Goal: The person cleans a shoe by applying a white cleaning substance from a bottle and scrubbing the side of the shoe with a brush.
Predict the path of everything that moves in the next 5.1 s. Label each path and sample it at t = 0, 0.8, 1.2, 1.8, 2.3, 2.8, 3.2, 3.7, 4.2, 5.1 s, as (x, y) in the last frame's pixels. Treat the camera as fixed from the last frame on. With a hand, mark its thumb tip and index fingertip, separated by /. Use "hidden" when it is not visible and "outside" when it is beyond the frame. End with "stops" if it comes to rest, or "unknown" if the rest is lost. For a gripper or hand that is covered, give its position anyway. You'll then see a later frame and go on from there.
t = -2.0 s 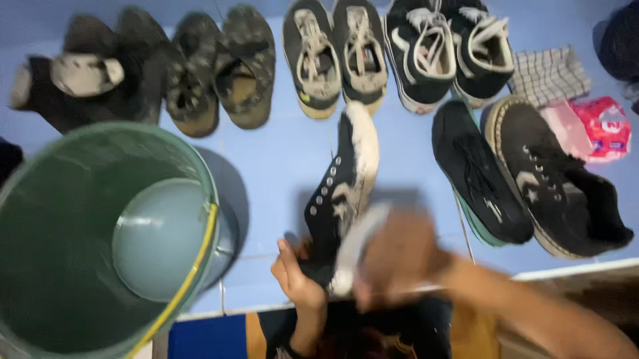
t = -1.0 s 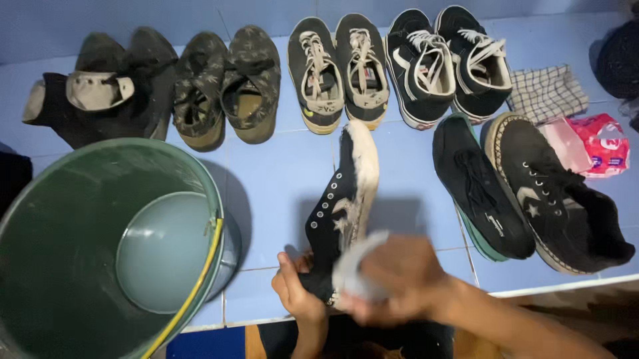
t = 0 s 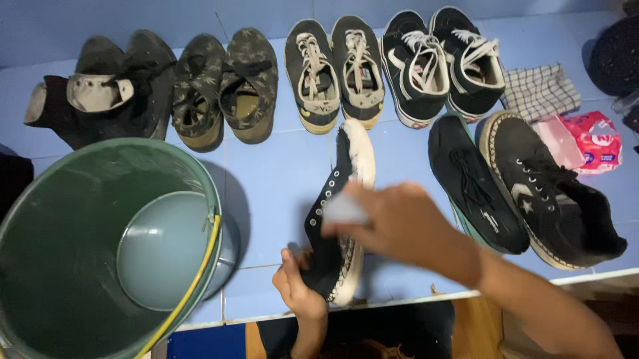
black laceless canvas sneaker with white sole: (337, 217) (339, 208) (333, 213) (337, 217) (345, 215) (349, 216) (351, 218) (348, 223) (348, 223) (354, 199)
white plastic scrub brush: (345, 211) (336, 227) (364, 197) (348, 159) (335, 170) (337, 130) (352, 172) (348, 191) (353, 190) (341, 225)
right hand: (328, 232)/(355, 198) (325, 239)/(350, 211) (350, 236)/(361, 203) (329, 183)/(355, 155) (319, 188)/(350, 158) (323, 158)/(349, 127) (335, 199)/(367, 177) (329, 214)/(363, 191) (334, 209)/(376, 194) (321, 273)/(340, 241)

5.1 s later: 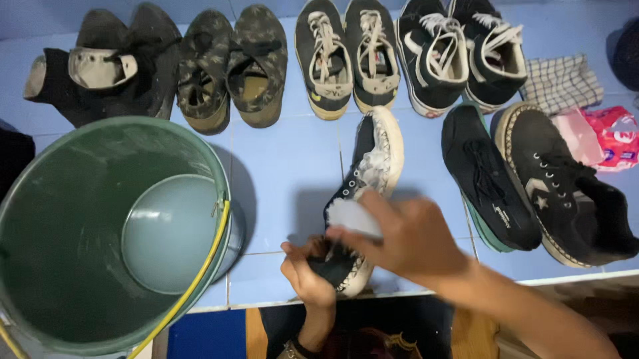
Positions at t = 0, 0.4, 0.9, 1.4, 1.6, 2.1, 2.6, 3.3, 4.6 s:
black laceless canvas sneaker with white sole: (363, 191) (360, 199) (365, 203) (362, 202) (365, 180) (355, 225) (367, 203) (355, 207) (380, 189)
white plastic scrub brush: (352, 217) (337, 290) (346, 303) (342, 301) (343, 212) (346, 178) (370, 245) (361, 288) (411, 209)
left hand: (292, 256)/(314, 269) (282, 260)/(312, 268) (283, 254)/(312, 277) (282, 257)/(315, 266) (280, 255)/(316, 273) (280, 264)/(324, 260) (283, 261)/(318, 272) (276, 262)/(311, 285) (311, 211)/(328, 244)
right hand: (331, 265)/(350, 234) (319, 306)/(358, 282) (341, 302)/(330, 276) (305, 287)/(317, 264) (322, 224)/(361, 216) (323, 204)/(358, 187) (359, 294)/(352, 261) (362, 308)/(351, 268) (396, 213)/(422, 210)

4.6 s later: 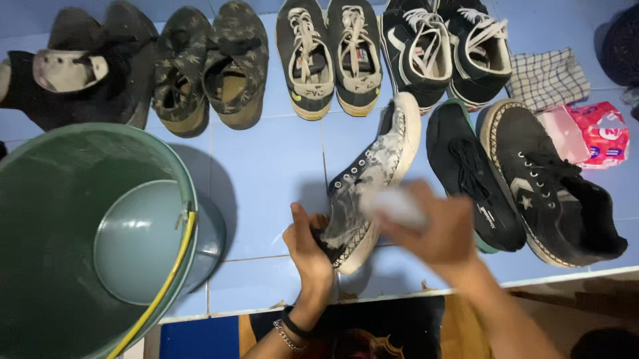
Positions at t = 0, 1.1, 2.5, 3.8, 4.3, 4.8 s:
black laceless canvas sneaker with white sole: (363, 185) (365, 181) (368, 191) (365, 186) (351, 185) (345, 187)
white plastic scrub brush: (393, 206) (375, 220) (409, 107) (432, 112) (414, 153) (390, 217)
left hand: (292, 210)/(311, 243) (307, 209)/(306, 240) (309, 208)/(312, 238) (309, 210)/(313, 239) (296, 207)/(301, 232) (290, 208)/(300, 233)
right hand: (378, 211)/(406, 207) (364, 225)/(377, 192) (383, 119)/(409, 123) (405, 120)/(429, 117) (388, 168)/(421, 166) (379, 216)/(397, 208)

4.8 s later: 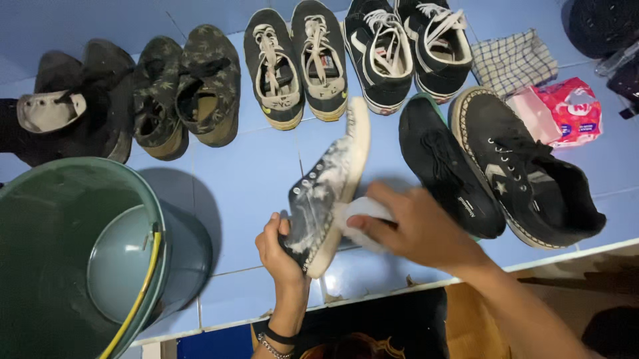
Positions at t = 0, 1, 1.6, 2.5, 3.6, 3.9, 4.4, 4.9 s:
black laceless canvas sneaker with white sole: (326, 191) (329, 188) (340, 187) (342, 184) (350, 183) (351, 184) (342, 211) (342, 209)
white plastic scrub brush: (365, 217) (368, 207) (359, 216) (370, 201) (338, 239) (336, 247) (342, 191) (345, 172)
left hand: (274, 218)/(286, 242) (276, 214)/(289, 237) (282, 212)/(291, 243) (288, 214)/(299, 240) (284, 210)/(302, 242) (282, 212)/(303, 243) (280, 215)/(298, 246) (276, 218)/(297, 249)
right hand: (353, 217)/(374, 207) (357, 213)/(371, 198) (345, 238)/(366, 218) (358, 237)/(375, 209) (328, 277)/(346, 246) (318, 271)/(354, 244) (325, 235)/(330, 209) (331, 220)/(324, 201)

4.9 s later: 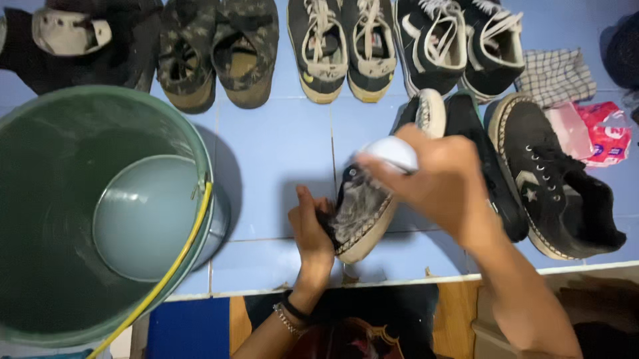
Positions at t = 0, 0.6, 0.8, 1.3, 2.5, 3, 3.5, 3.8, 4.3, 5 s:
black laceless canvas sneaker with white sole: (369, 194) (385, 181) (379, 174) (385, 181) (370, 180) (374, 173) (377, 178) (376, 179) (374, 175) (367, 174)
white plastic scrub brush: (389, 156) (399, 230) (372, 266) (380, 254) (431, 136) (400, 197) (386, 218) (391, 208) (385, 204) (422, 145)
left hand: (300, 194)/(316, 228) (302, 193)/(315, 233) (295, 192)/(317, 224) (300, 191)/(312, 231) (309, 193)/(306, 229) (312, 193)/(311, 227) (309, 193)/(311, 225) (308, 194)/(312, 229) (307, 193)/(304, 226) (308, 193)/(303, 225)
right hand: (365, 203)/(362, 183) (365, 265)/(389, 242) (352, 287)/(368, 263) (398, 251)/(395, 229) (406, 161)/(421, 141) (393, 210)/(406, 189) (377, 241)/(407, 232) (382, 235)/(414, 232) (374, 226)/(413, 224) (404, 179)/(436, 194)

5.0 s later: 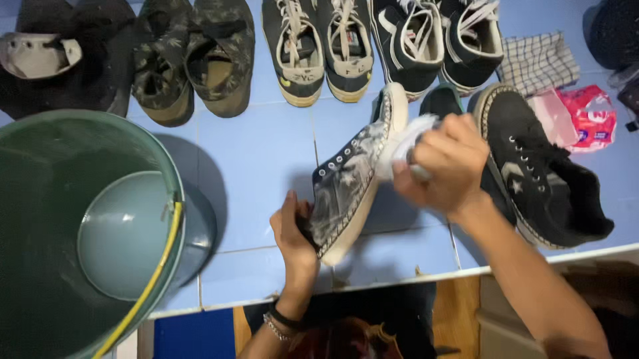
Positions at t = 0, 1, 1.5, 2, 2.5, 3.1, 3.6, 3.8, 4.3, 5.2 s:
black laceless canvas sneaker with white sole: (352, 177) (354, 177) (348, 176) (357, 179) (353, 174) (357, 163) (355, 176) (356, 180) (362, 180) (350, 191)
white plastic scrub brush: (404, 146) (367, 212) (402, 144) (372, 198) (358, 202) (341, 213) (386, 168) (360, 221) (362, 226) (364, 181)
right hand: (388, 181)/(423, 194) (358, 260)/(390, 238) (376, 189)/(408, 192) (370, 213)/(398, 216) (357, 206)/(379, 214) (331, 229)/(348, 228) (361, 199)/(394, 199) (349, 233)/(376, 231) (352, 253)/(373, 245) (345, 181)/(385, 179)

